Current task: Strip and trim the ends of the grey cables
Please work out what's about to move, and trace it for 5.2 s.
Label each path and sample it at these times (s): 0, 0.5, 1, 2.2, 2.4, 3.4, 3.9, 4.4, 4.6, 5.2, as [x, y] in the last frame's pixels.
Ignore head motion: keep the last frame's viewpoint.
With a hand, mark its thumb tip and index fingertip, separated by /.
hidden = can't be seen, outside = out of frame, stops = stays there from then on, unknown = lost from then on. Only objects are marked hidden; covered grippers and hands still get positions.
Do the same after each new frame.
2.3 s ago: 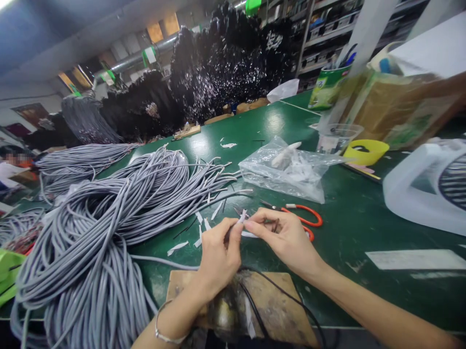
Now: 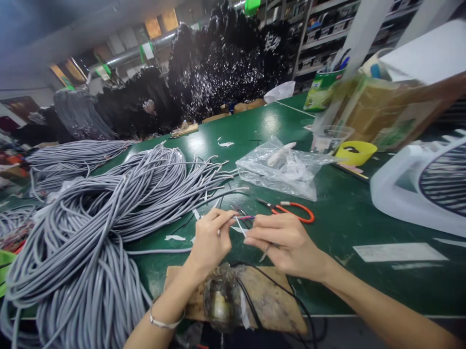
grey cable: [226, 222] [241, 234] [238, 227] [222, 234] [224, 235] [217, 210] [228, 229] [224, 224] [227, 213] [236, 218]
small black snips: [242, 215] [242, 215] [230, 206] [245, 226] [247, 224] [249, 228] stops
left hand: [231, 217]/[242, 216] [243, 236]/[250, 235] [238, 231]/[250, 221] [223, 239]/[236, 253] [224, 241]/[238, 255] [224, 207]/[220, 222] [246, 226]/[238, 244] [237, 223]/[239, 223] [243, 214]/[242, 212] [243, 217]/[243, 208]
right hand: [250, 234]/[254, 248] [248, 212]/[257, 227] [241, 217]/[240, 225] [236, 223]/[230, 231] [236, 222]/[236, 231] unknown

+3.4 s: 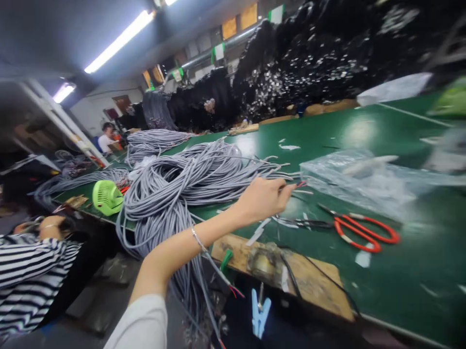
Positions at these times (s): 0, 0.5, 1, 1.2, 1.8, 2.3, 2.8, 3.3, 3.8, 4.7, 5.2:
grey cable: [282, 188] [292, 203] [287, 199] [289, 195] [297, 203] [292, 200] [283, 202] [293, 209] [290, 211] [292, 204] [276, 204]
orange-handled scissors: [357, 229] [357, 229] [357, 229] [357, 229] [357, 229] [357, 229] [346, 223] [326, 204] [340, 197] [340, 198] [326, 215]
left hand: [291, 186]/[283, 199] [311, 203]/[297, 217] [303, 199]/[301, 204] [309, 196]/[304, 199] [304, 203]/[305, 198] [305, 194]/[301, 201] [297, 188]/[299, 199] [313, 204]/[305, 208] [307, 198]/[302, 206] [302, 204]/[298, 198] [289, 191]/[274, 192]

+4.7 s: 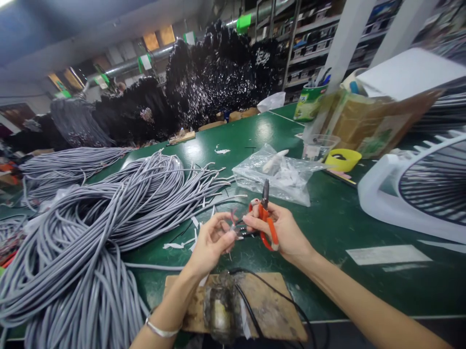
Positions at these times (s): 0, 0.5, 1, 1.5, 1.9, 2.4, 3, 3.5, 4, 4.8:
grey cable: [229, 232] [214, 239] [219, 226] [215, 226] [217, 227] [218, 227] [212, 223] [217, 223] [225, 229] [227, 232]
orange-handled scissors: [266, 218] [260, 232] [253, 252] [263, 249] [268, 261] [270, 285] [268, 285] [269, 219] [262, 236] [261, 244]
small black snips: [248, 234] [248, 234] [248, 234] [248, 234] [241, 242] [251, 233] stops
left hand: [238, 231]/[234, 221] [222, 220]/[211, 219] [230, 223]/[228, 220] [225, 223]/[225, 219] [224, 223]/[226, 219] [225, 224]/[229, 222] [217, 219]/[223, 217] [218, 220]/[227, 222] [226, 227]/[236, 232] [230, 230]/[240, 236]
right hand: [242, 224]/[256, 218] [246, 241]/[258, 238] [247, 233]/[242, 235] [251, 222]/[251, 227] [242, 240]/[243, 240] [249, 235]/[246, 234] [274, 282]/[275, 278] [256, 223]/[259, 218] [245, 230]/[257, 234] [248, 229]/[258, 240]

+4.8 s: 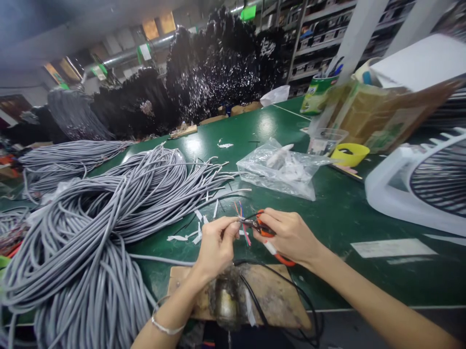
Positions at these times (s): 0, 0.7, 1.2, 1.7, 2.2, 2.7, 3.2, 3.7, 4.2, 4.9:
grey cable: [233, 224] [235, 235] outside hidden hidden hidden hidden hidden hidden hidden
grey cable: hidden hidden hidden hidden [171, 216] [186, 170] [241, 218] [229, 213] [229, 214] [229, 220]
orange-handled scissors: [268, 236] [284, 215] [282, 221] [287, 222] [289, 216] stops
left hand: [236, 222]/[245, 228] [242, 220]/[235, 236] outside [177, 300]/[188, 292] [168, 214]/[170, 214] [176, 194]/[185, 179] [237, 221]/[243, 217] [229, 216]/[236, 209] [229, 217]/[236, 210] [233, 219]/[235, 222]
right hand: [254, 221]/[264, 232] [256, 221]/[277, 220] [257, 216]/[275, 220] [277, 216]/[280, 217] [227, 228]/[220, 239] [234, 212]/[228, 213] [252, 201]/[248, 205] [253, 195]/[252, 200] [239, 212]/[243, 231] [240, 215]/[239, 226]

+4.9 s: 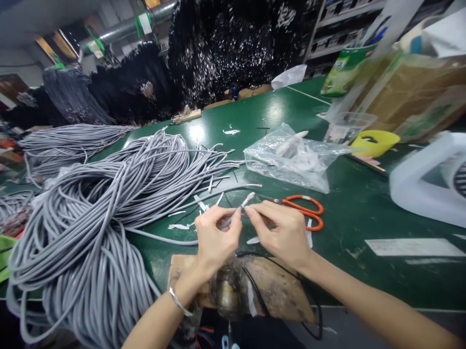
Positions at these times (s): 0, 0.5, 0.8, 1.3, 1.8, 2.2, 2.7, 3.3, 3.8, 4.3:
grey cable: [234, 212] [226, 205] [229, 211] [237, 213] [229, 206] [236, 210] [226, 206] [230, 209] [231, 210] [236, 214]
left hand: [238, 211]/[241, 215] [232, 207]/[233, 205] [236, 210]/[237, 208] [240, 214]/[243, 211] [225, 207]/[234, 214] [235, 213]/[240, 210] [225, 207]/[232, 217] [229, 211]/[236, 214] [229, 211]/[236, 211] [233, 216]/[240, 212]
right hand: [248, 208]/[246, 219] [255, 205]/[254, 218] [249, 209]/[246, 219] [250, 209]/[250, 224] [255, 207]/[251, 216] [251, 208]/[249, 221] [251, 229]/[246, 238] [241, 210]/[242, 223] [242, 210]/[242, 225] [245, 215]/[244, 229]

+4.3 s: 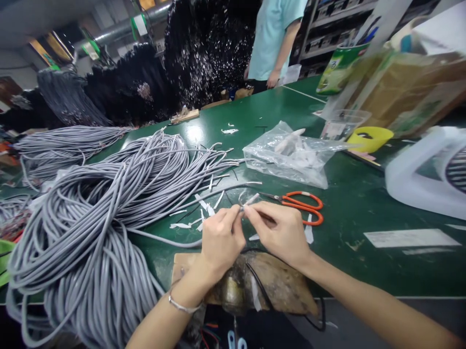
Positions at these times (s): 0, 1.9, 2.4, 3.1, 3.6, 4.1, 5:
left hand: [236, 212]/[242, 208] outside outside outside outside outside outside

